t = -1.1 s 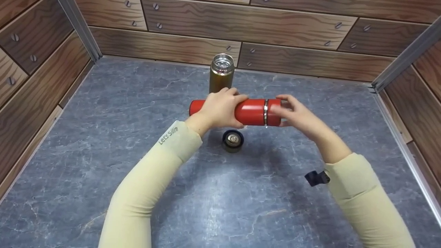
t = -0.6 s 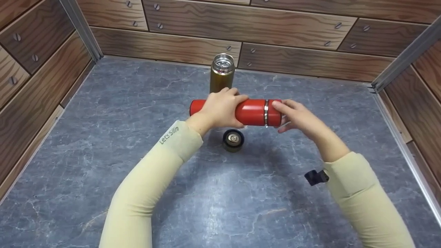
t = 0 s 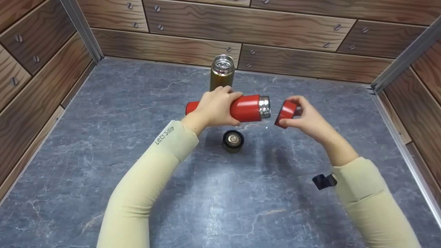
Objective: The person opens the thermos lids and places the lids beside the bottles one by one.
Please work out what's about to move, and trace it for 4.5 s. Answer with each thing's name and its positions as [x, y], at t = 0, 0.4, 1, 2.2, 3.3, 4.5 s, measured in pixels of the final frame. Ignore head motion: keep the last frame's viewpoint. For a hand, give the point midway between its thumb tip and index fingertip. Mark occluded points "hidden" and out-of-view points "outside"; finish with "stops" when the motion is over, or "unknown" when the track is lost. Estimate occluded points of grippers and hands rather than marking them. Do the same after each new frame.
red thermos bottle: [229, 110] [228, 108] [227, 108] [225, 108] [238, 104] [274, 83]
red thermos lid: [286, 114] [286, 125] [279, 138] [274, 146] stops
left hand: [248, 114] [246, 112] [245, 112] [243, 112] [254, 107] [282, 82]
right hand: [288, 115] [286, 126] [283, 142] [280, 149] [284, 141] unknown

